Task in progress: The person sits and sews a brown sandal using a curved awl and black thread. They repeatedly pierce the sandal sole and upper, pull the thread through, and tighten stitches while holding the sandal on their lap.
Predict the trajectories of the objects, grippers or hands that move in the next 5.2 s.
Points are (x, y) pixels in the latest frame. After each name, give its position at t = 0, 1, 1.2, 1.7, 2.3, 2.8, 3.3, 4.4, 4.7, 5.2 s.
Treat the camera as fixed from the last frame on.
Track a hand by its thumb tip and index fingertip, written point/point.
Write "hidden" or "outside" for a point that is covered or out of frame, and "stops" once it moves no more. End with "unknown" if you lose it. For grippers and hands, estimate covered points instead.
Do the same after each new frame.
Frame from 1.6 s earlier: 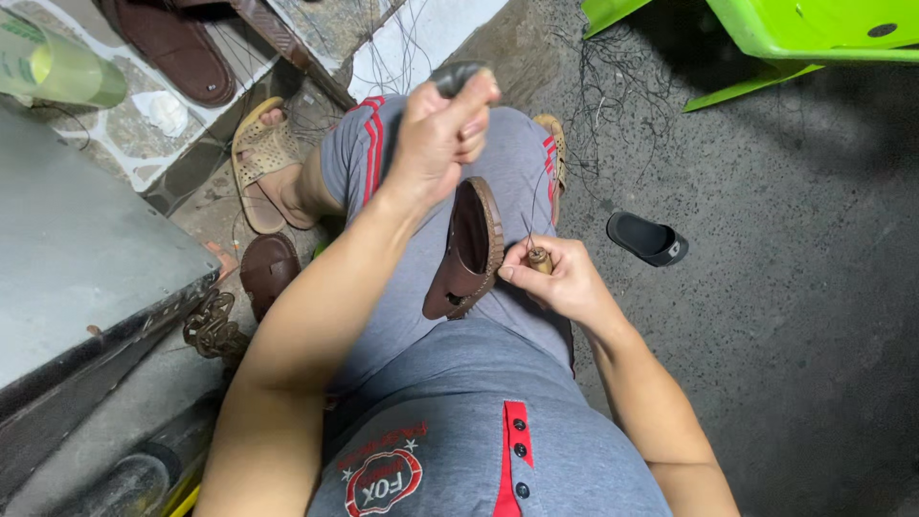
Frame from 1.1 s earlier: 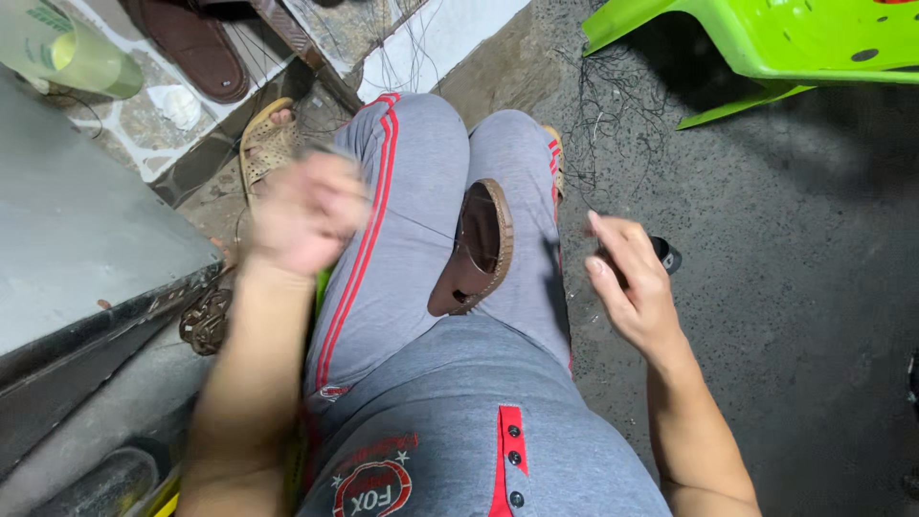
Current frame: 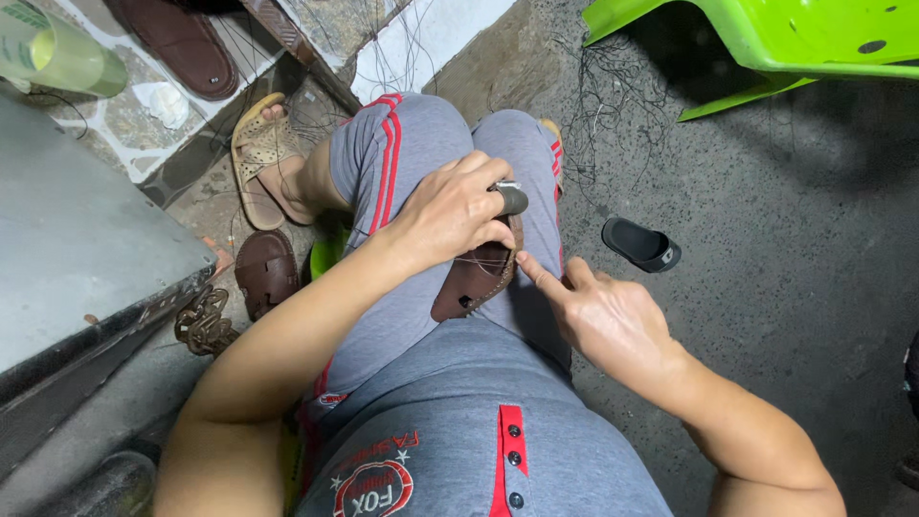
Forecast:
brown sandal: (480, 264) (486, 247) (486, 246) (491, 253) (499, 253) (488, 264) stops
wooden-handled awl: (560, 279) (543, 266) (542, 265) (546, 271) (588, 301) (532, 321) (520, 294) (550, 258) (549, 255) (571, 270)
black sewing thread: (478, 261) (374, 243) (374, 244) (378, 242) (375, 244) (386, 246) (381, 245) (507, 234) (513, 234) (390, 213)
left hand: (514, 245)/(488, 215) (497, 290)/(497, 282) (503, 275)/(501, 273) (483, 256)/(478, 263) (493, 261)/(479, 273) (497, 282)/(482, 284) (483, 273)/(486, 288) (474, 146)/(473, 166) (498, 98)/(502, 114) (498, 268)/(510, 263)
right hand: (562, 298)/(524, 261) (534, 279)/(513, 262) (536, 278)/(513, 260) (533, 282)/(512, 260) (564, 319)/(547, 276) (499, 316)/(497, 311) (515, 304)/(505, 290) (519, 274)/(521, 271) (515, 269)/(516, 269) (535, 278)/(536, 254)

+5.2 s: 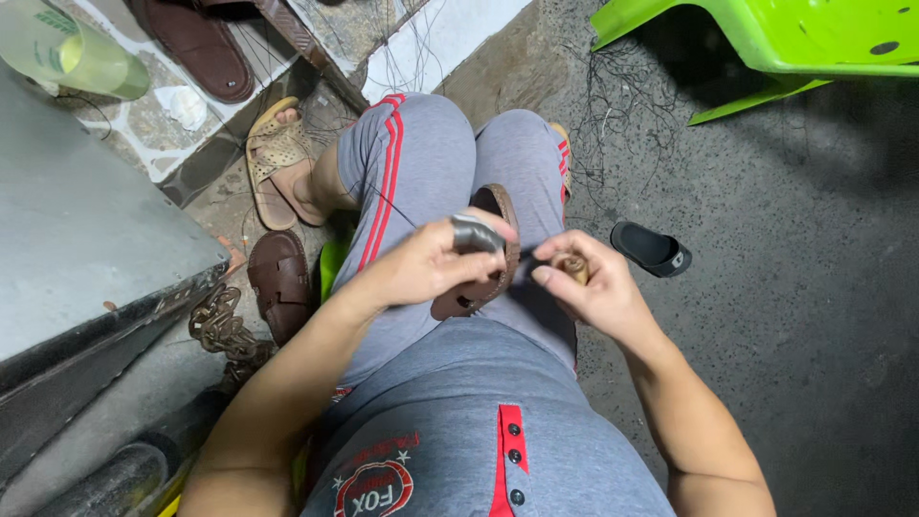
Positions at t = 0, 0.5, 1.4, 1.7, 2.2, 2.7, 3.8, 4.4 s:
wooden-handled awl: (573, 267) (566, 278) (556, 273) (592, 284) (558, 280) (555, 276) (551, 262) (551, 265)
black sewing thread: (395, 210) (407, 217) (506, 238) (403, 217) (397, 251) (479, 258) (389, 214) (374, 249)
left hand: (499, 263)/(511, 258) (513, 273)/(494, 288) (491, 150)/(491, 192) (523, 284)/(513, 293) (253, 235)/(226, 240) (507, 239)/(492, 216) (510, 244)/(500, 231) (479, 261)/(465, 271)
right hand: (537, 274)/(539, 251) (538, 295)/(519, 278) (529, 291)/(512, 273) (546, 294)/(540, 273) (548, 296)/(528, 262) (552, 293)/(525, 261) (535, 281)/(523, 259) (544, 275)/(524, 257)

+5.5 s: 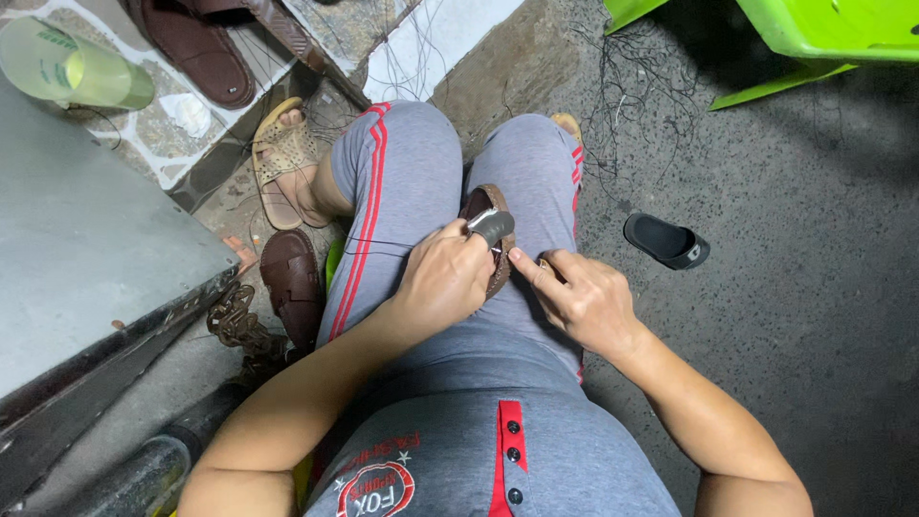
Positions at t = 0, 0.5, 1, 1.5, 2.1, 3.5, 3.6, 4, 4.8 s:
brown sandal: (487, 244) (495, 255) (485, 245) (483, 246) (484, 253) (477, 267) (477, 267) (477, 267) (484, 269)
wooden-handled awl: (546, 267) (632, 295) (563, 286) (524, 291) (849, 239) (579, 260) (569, 278) (559, 278) (567, 266)
black sewing thread: (376, 247) (540, 268) (383, 247) (379, 248) (549, 237) (481, 267) (408, 251) (470, 266) (485, 257)
left hand: (488, 260)/(478, 269) (485, 242)/(487, 232) (484, 269)/(481, 270) (485, 261)/(480, 278) (479, 258)/(467, 261) (436, 256)/(445, 245) (278, 195)/(277, 175) (464, 219)/(460, 199) (522, 240)/(492, 228)
right hand: (541, 277)/(514, 259) (625, 313)/(579, 274) (526, 282)/(528, 275) (523, 304)/(515, 283) outside (578, 263)/(558, 224) (559, 289)/(542, 253) (559, 294)/(527, 262) (574, 293)/(534, 255)

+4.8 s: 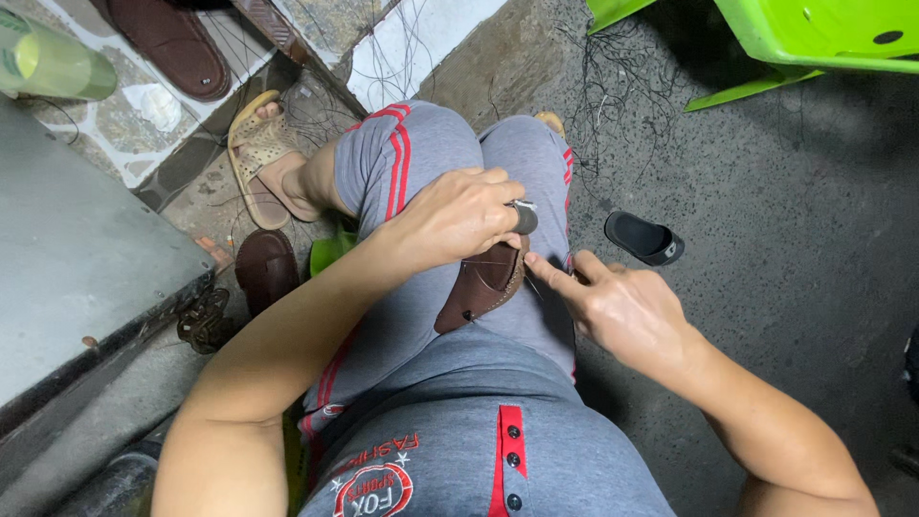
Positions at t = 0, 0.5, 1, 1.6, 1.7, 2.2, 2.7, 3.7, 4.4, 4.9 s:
brown sandal: (484, 273) (487, 275) (500, 268) (494, 266) (498, 271) (488, 265) (497, 267) (500, 265) (498, 267) (497, 257)
wooden-handled awl: (569, 269) (553, 267) (602, 291) (602, 291) (564, 277) (544, 265) (569, 272) (564, 276) (562, 287) (540, 310)
black sewing thread: (485, 263) (485, 263) (391, 248) (397, 245) (399, 250) (382, 237) (387, 235) (416, 202) (414, 197) (409, 200)
left hand: (523, 243)/(492, 231) (523, 238)/(495, 226) (496, 278)/(492, 270) (496, 281)/(497, 268) (504, 284)/(508, 266) (482, 257)/(483, 250) (493, 272)/(497, 229) (488, 269)/(477, 272) (485, 272)/(472, 276) (509, 281)/(504, 291)
right hand: (574, 295)/(534, 258) (543, 279)/(525, 262) (536, 330)/(534, 306) (546, 348)/(546, 331) (564, 304)/(553, 291) (548, 279)/(525, 266) (573, 293)/(536, 267) (533, 279)/(539, 270) (528, 290)/(536, 282) (514, 301)/(512, 307)

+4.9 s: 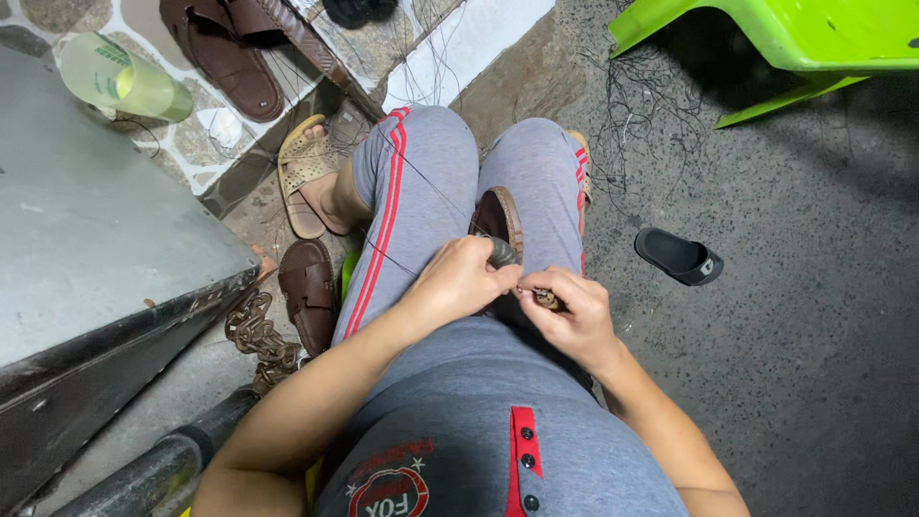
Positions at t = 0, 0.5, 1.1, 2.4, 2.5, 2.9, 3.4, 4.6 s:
wooden-handled awl: (546, 299) (543, 286) (555, 288) (552, 283) (553, 282) (551, 287) (533, 279) (566, 245)
black sewing thread: (424, 194) (426, 196) (424, 201) (429, 191) (428, 190) (432, 192) (429, 192) (531, 163)
left hand: (515, 269)/(511, 280) (495, 266)/(494, 280) (496, 280)/(479, 286) (509, 278)/(516, 291) (514, 274)/(520, 281) (514, 272)/(518, 276) (493, 267)/(497, 269) (488, 228)/(495, 234)
right hand: (519, 287)/(516, 291) (539, 295)/(531, 273) (541, 294)/(536, 274) (523, 280)/(519, 275) (520, 283)/(517, 278) (518, 287)/(518, 282) (547, 301)/(536, 274) (540, 251)/(540, 244)

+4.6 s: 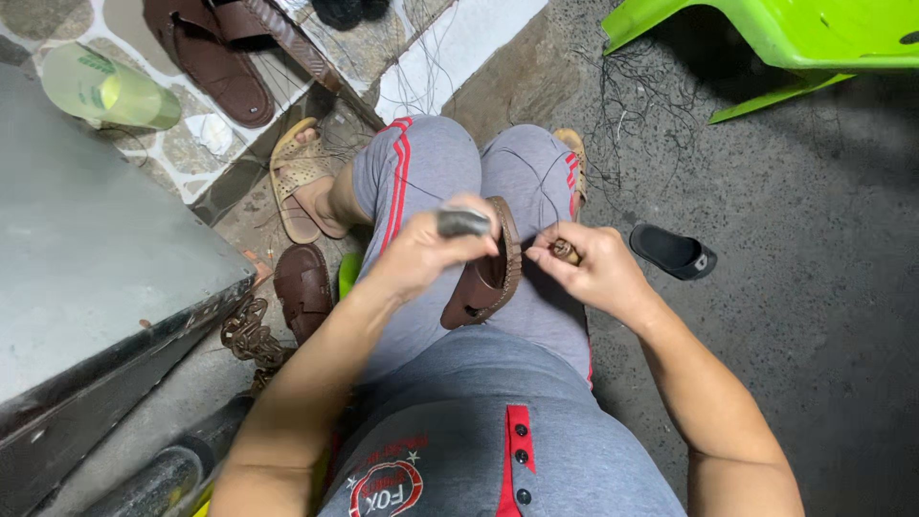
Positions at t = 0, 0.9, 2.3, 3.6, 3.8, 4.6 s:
brown sandal: (485, 270) (495, 277) (500, 252) (496, 262) (496, 260) (492, 251)
wooden-handled awl: (564, 251) (536, 235) (616, 282) (559, 294) (560, 293) (557, 277)
black sewing thread: (528, 172) (505, 183) (552, 277) (380, 247) (380, 246) (426, 286)
left hand: (487, 240)/(494, 245) (463, 129)/(477, 156) (534, 303)/(543, 298) (514, 248)/(509, 219) (517, 246)/(509, 217) (522, 234)/(505, 209)
right hand: (538, 258)/(538, 251) (517, 255)/(523, 198) (583, 285)/(576, 259) (552, 305)/(527, 278) (552, 305)/(527, 276) (549, 285)/(524, 266)

